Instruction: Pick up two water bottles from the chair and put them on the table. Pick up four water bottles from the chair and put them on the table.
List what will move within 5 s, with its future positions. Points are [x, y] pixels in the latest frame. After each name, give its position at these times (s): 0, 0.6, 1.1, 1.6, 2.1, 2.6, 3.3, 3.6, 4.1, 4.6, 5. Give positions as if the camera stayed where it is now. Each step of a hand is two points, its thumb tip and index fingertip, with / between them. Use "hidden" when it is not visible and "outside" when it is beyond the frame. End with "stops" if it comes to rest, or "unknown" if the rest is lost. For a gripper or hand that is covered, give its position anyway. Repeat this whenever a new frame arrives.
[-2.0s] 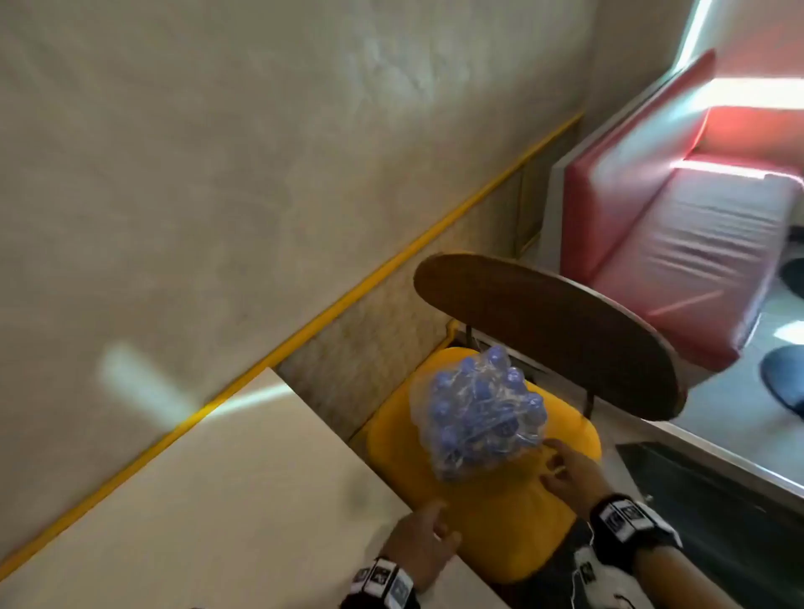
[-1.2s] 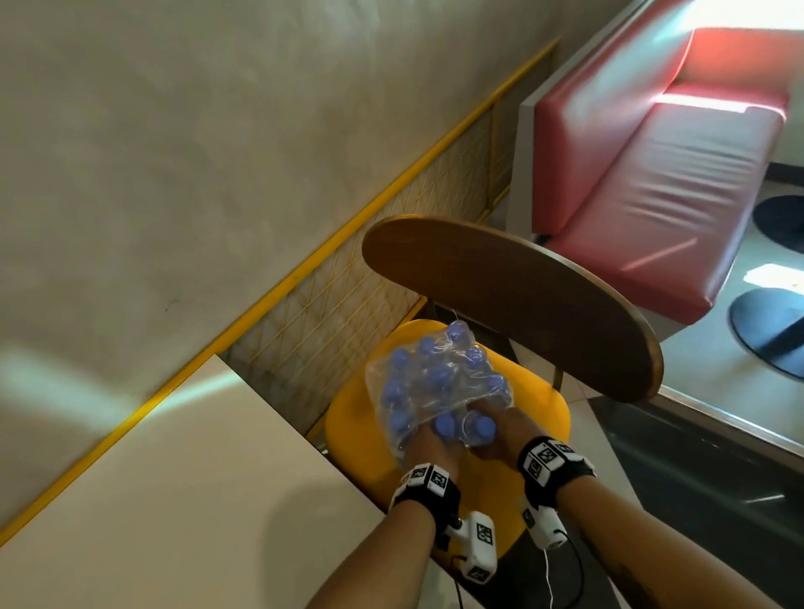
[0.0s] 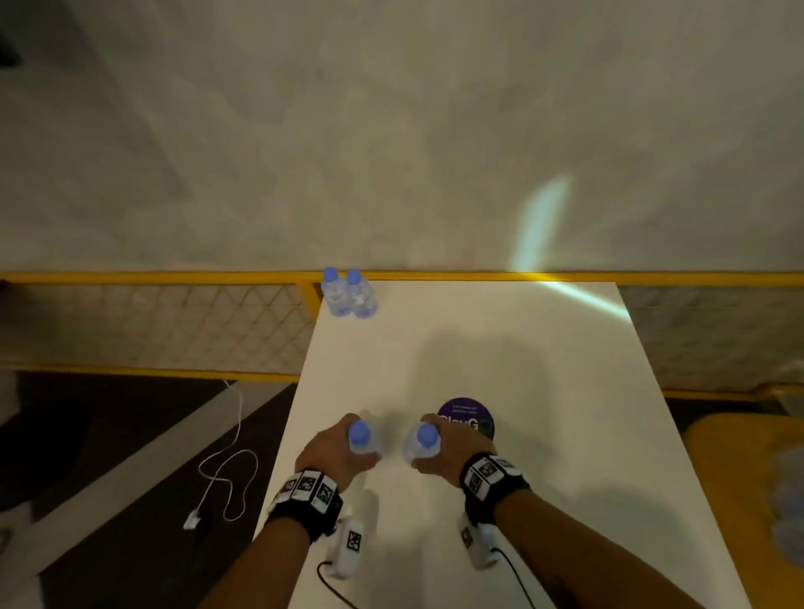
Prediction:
small water bottle with blue cap: [425, 441] [395, 434] stops
small water bottle with blue cap: hidden hidden hidden hidden outside outside [616, 507] [437, 492] [353, 479] [353, 474] [351, 471]
small water bottle with blue cap: hidden hidden hidden hidden outside outside [757, 592] [547, 520] [394, 481] [387, 475] [413, 479]
left hand: [384, 457]/[366, 435] [379, 455]/[370, 435] [410, 472]/[381, 452] outside outside outside [634, 549]/[621, 510] [456, 524]/[444, 490] [372, 499]/[362, 494] [373, 500]/[363, 473] [423, 519]/[394, 523]
right hand: [406, 466]/[419, 432] [380, 458]/[393, 431] [508, 491]/[523, 477] outside outside outside outside/[710, 569] [524, 556]/[520, 511] [391, 500]/[398, 480] [378, 502]/[392, 481] [553, 546]/[555, 527]

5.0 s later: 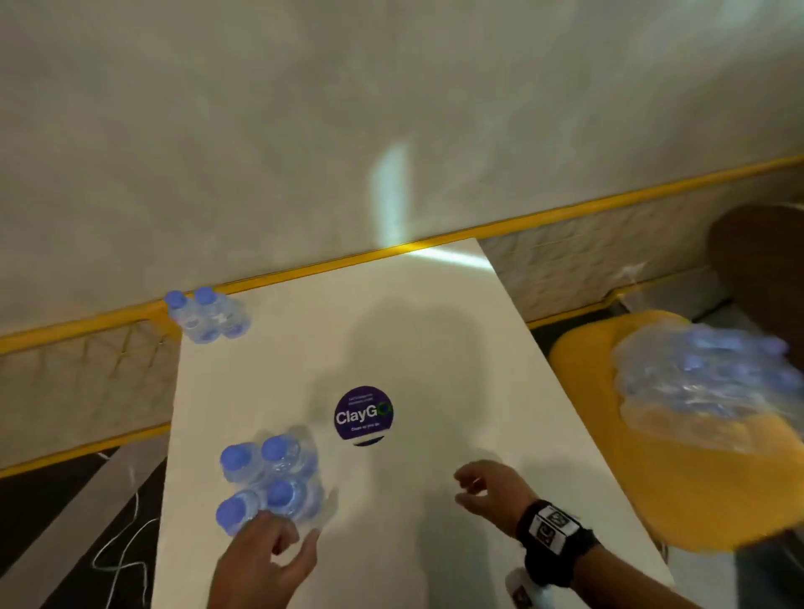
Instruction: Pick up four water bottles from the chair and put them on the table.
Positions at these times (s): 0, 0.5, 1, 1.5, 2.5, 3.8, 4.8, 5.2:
small water bottle with blue cap: hidden hidden hidden [691, 402] [332, 437] [326, 454] hidden hidden
small water bottle with blue cap: hidden hidden hidden [741, 405] [375, 497] [332, 500] stops
left hand: [316, 536]/[288, 553] [611, 484]/[595, 472] [713, 409]/[696, 430] [717, 427]/[702, 405] [336, 465]/[328, 428] [300, 442]/[325, 390] [714, 413]/[705, 413] [663, 417]/[656, 393]
right hand: [456, 501]/[456, 482] [702, 470]/[706, 456] [714, 400]/[718, 400] [700, 419]/[713, 404] [377, 523]/[373, 476] [390, 507]/[397, 471] [735, 398]/[736, 393] [738, 391]/[750, 388]

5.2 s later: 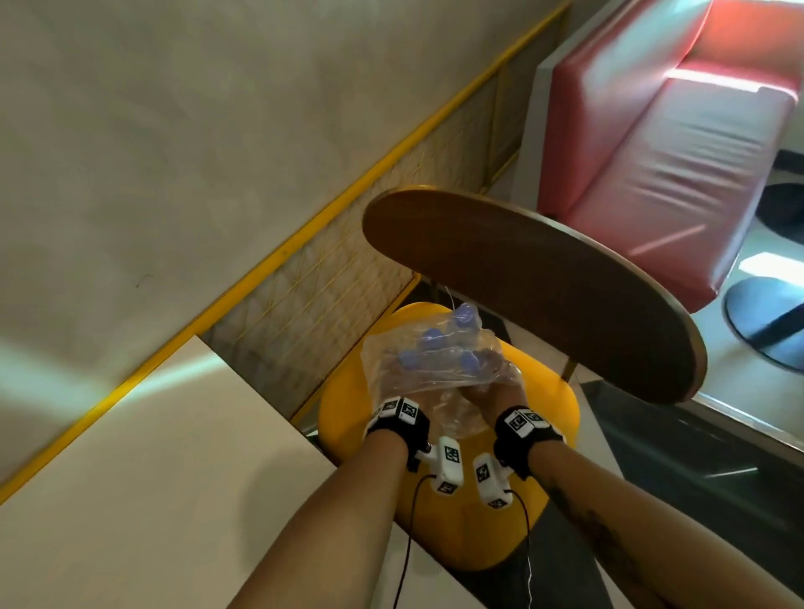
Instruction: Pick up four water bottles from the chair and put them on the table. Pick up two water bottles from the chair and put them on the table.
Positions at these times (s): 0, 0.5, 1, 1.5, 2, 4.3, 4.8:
small water bottle with blue cap: [410, 364] [372, 505] outside outside outside hidden hidden
small water bottle with blue cap: [475, 365] [455, 484] outside outside outside hidden hidden
small water bottle with blue cap: hidden hidden hidden hidden hidden [436, 407] [318, 554]
small water bottle with blue cap: hidden hidden hidden hidden hidden [460, 358] [467, 458]
left hand: [423, 440]/[417, 410] [391, 533]/[380, 495] outside outside outside [446, 430]/[444, 424] [346, 587]/[331, 553]
right hand: [461, 379]/[470, 367] [437, 524]/[440, 471] outside outside outside [469, 403]/[459, 361] [460, 489]/[454, 446]

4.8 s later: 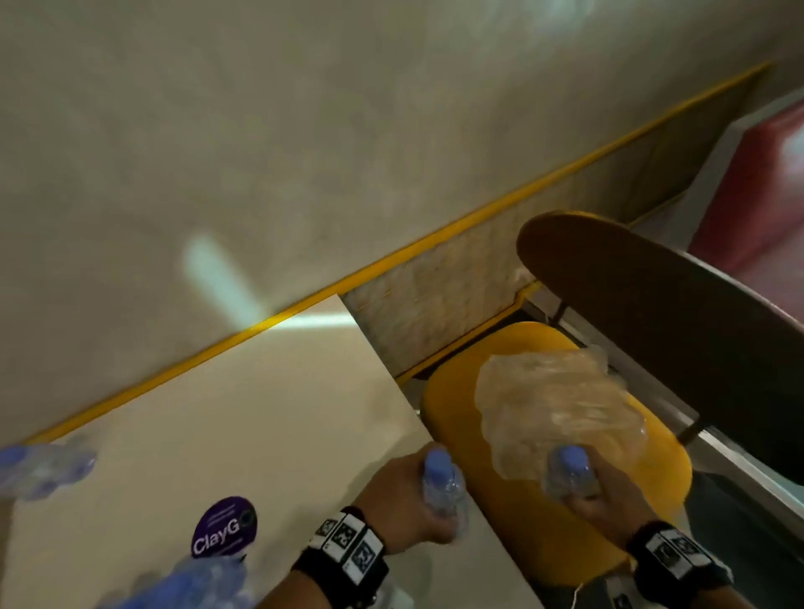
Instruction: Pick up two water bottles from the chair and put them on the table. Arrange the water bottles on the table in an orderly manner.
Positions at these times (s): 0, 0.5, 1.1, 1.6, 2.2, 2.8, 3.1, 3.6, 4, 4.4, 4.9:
small water bottle with blue cap: outside outside outside outside outside outside outside [36, 565] [38, 511] [20, 508] [30, 501]
small water bottle with blue cap: outside outside outside outside outside outside outside outside outside [10, 519] [11, 517]
small water bottle with blue cap: [442, 487] [240, 533] [236, 562] [245, 556] [248, 549] stops
small water bottle with blue cap: [569, 472] [368, 586] [263, 604] [265, 595] [273, 591] stops
left hand: [456, 525]/[449, 493] [239, 578]/[240, 521] [221, 605]/[219, 570] [221, 599]/[229, 559] outside/[150, 547] outside outside outside outside outside outside
right hand: [560, 495]/[562, 456] outside/[342, 587] outside outside/[236, 606] outside/[215, 574] outside outside [11, 558]/[15, 542] [16, 498]/[26, 482] outside outside/[5, 477]

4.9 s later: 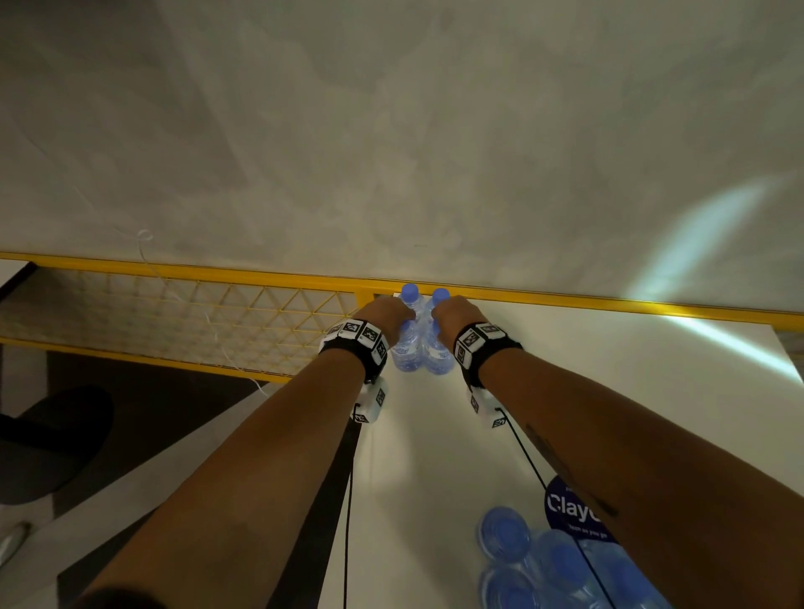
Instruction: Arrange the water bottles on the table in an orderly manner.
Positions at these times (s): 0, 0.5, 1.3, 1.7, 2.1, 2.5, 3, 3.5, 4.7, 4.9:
small water bottle with blue cap: [505, 535] [505, 535] [502, 459] [493, 334] [477, 317] [475, 308] stops
small water bottle with blue cap: [509, 590] [509, 590] [500, 539] [506, 392] [493, 362] [485, 353] [478, 351] [486, 356] stops
small water bottle with blue cap: [560, 561] [560, 561] [560, 561] [560, 561] [560, 561] [560, 561] [560, 561] [560, 561] [530, 327] [521, 315]
small water bottle with blue cap: outside outside outside outside outside outside outside outside [545, 396] [536, 378]
left hand: [405, 318]/[402, 319] [436, 378]/[434, 349] [512, 460]/[502, 442] [501, 320]/[488, 315] [471, 308]/[474, 303] [467, 305]/[473, 302] [468, 303]/[473, 276] [576, 540]/[577, 511] [529, 319]/[526, 308] [515, 304]/[514, 299]
right hand: [435, 314]/[435, 316] [464, 421]/[472, 396] [517, 540]/[509, 531] [516, 386]/[507, 376] [497, 343]/[488, 336] [490, 336]/[480, 325] [476, 326]/[474, 313] [591, 605]/[577, 574] [548, 389]/[551, 380] [538, 366]/[538, 359]

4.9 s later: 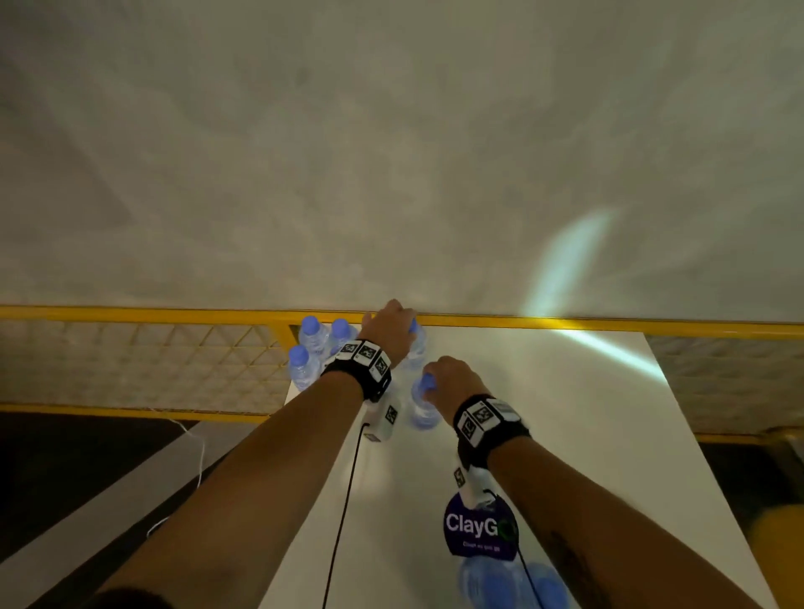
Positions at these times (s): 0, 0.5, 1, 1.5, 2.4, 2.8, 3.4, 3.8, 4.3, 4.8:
small water bottle with blue cap: [425, 402] [411, 383] stops
small water bottle with blue cap: [489, 584] [489, 584] [489, 584] [489, 584] [482, 464] [451, 353] [442, 343] stops
small water bottle with blue cap: outside outside outside outside [480, 559] [458, 420] [441, 387] stops
small water bottle with blue cap: [544, 589] [544, 589] [544, 589] [544, 589] [544, 589] [544, 589] [544, 589] [544, 589] [544, 589] [535, 554]
left hand: [407, 331]/[409, 326] [402, 340]/[406, 341] [401, 343]/[402, 311] [497, 561]/[494, 539] [486, 458]/[479, 440] [454, 348]/[451, 335] [432, 343]/[442, 345] [439, 344]/[443, 313] [566, 597]/[561, 563] [526, 534]/[523, 523]
right hand: [425, 390]/[428, 383] [409, 369]/[409, 362] [411, 379]/[422, 360] outside/[490, 597] [489, 557]/[494, 545] [465, 409]/[468, 405] [444, 365]/[444, 364] [457, 390]/[463, 369] outside outside

